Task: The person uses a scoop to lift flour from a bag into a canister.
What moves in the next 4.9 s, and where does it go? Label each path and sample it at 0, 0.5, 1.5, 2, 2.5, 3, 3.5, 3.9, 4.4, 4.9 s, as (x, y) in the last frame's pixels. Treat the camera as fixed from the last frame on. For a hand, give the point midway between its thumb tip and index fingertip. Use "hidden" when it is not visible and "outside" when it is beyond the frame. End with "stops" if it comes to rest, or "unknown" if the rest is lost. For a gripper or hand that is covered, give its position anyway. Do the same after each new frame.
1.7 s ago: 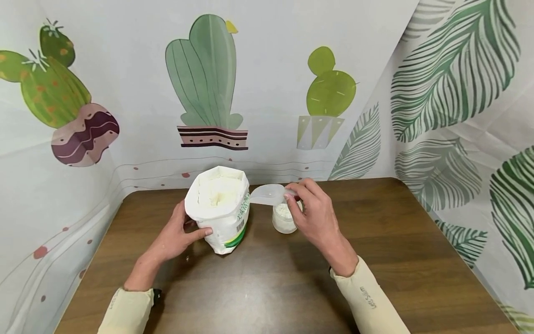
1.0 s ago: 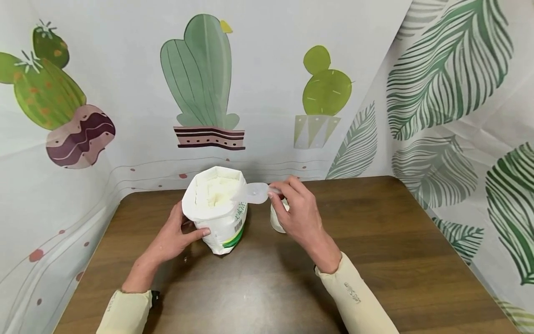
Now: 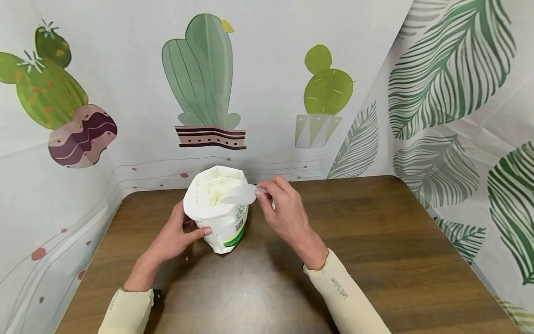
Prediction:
translucent plastic scoop: (243, 195) (238, 195) (230, 195) (225, 197) (222, 198) (220, 198) (220, 198) stops
right hand: (258, 191) (253, 191) (243, 190) (238, 192) (234, 192) (230, 195) (231, 195) (231, 193) (232, 191) (227, 189)

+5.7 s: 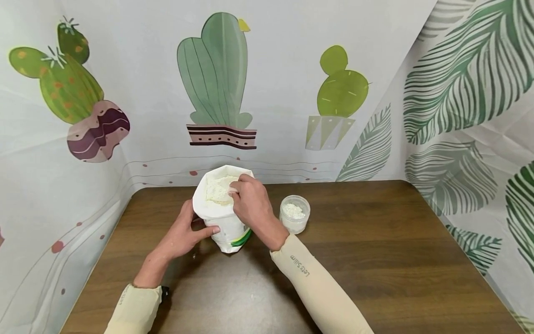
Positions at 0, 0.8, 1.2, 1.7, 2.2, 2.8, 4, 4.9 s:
translucent plastic scoop: (224, 193) (222, 192) (223, 192) (225, 192) (229, 191) (231, 190) (239, 188) (252, 185)
right hand: (232, 195) (230, 196) (230, 195) (232, 190) (240, 189) (245, 186) (256, 184) (269, 183)

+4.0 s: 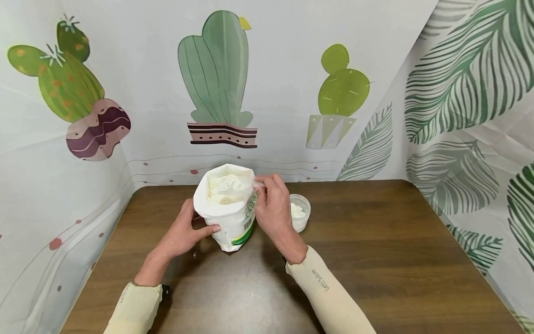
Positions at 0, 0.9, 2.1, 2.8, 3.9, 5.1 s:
translucent plastic scoop: (239, 187) (252, 184) (274, 181) (286, 181) (309, 184) (322, 193)
right hand: (256, 183) (270, 182) (293, 180) (307, 181) (333, 185) (343, 191)

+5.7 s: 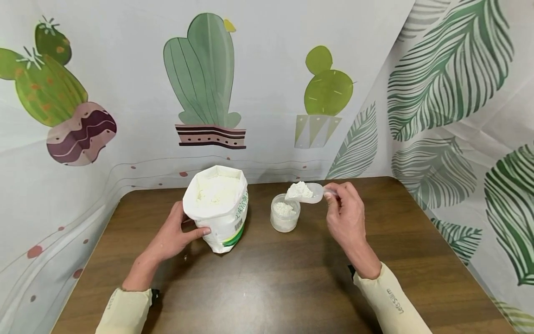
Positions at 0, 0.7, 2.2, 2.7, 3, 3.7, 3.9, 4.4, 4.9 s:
translucent plastic scoop: (308, 193) (304, 198) (299, 201) (297, 202) stops
right hand: (329, 191) (322, 195) (312, 196) (310, 196) (309, 196) (306, 195) stops

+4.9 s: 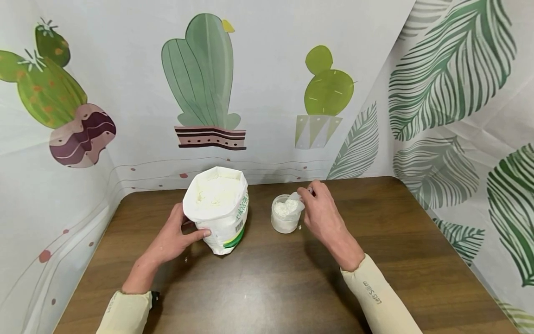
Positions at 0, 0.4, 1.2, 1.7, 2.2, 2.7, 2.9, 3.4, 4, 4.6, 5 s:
translucent plastic scoop: (295, 203) (295, 202) (299, 199) (301, 197) (303, 194) (300, 191) (298, 190) (293, 185) (281, 179) (267, 175) (254, 173)
right hand: (305, 195) (306, 194) (311, 191) (314, 189) (318, 186) (318, 184) (317, 183) (311, 181) (299, 174) (282, 168) (267, 166)

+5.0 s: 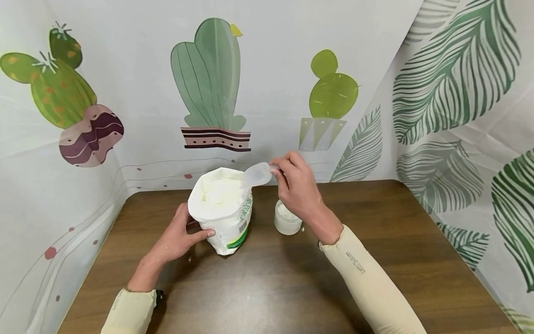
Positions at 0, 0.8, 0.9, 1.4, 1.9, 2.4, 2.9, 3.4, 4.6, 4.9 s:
translucent plastic scoop: (259, 174) (247, 177) (246, 177) (242, 180) (238, 183) (235, 188) (233, 192) (232, 194) (228, 195) (226, 196)
right hand: (272, 167) (255, 165) (252, 165) (249, 165) (245, 167) (242, 171) (242, 179) (243, 183) (237, 185) (236, 185)

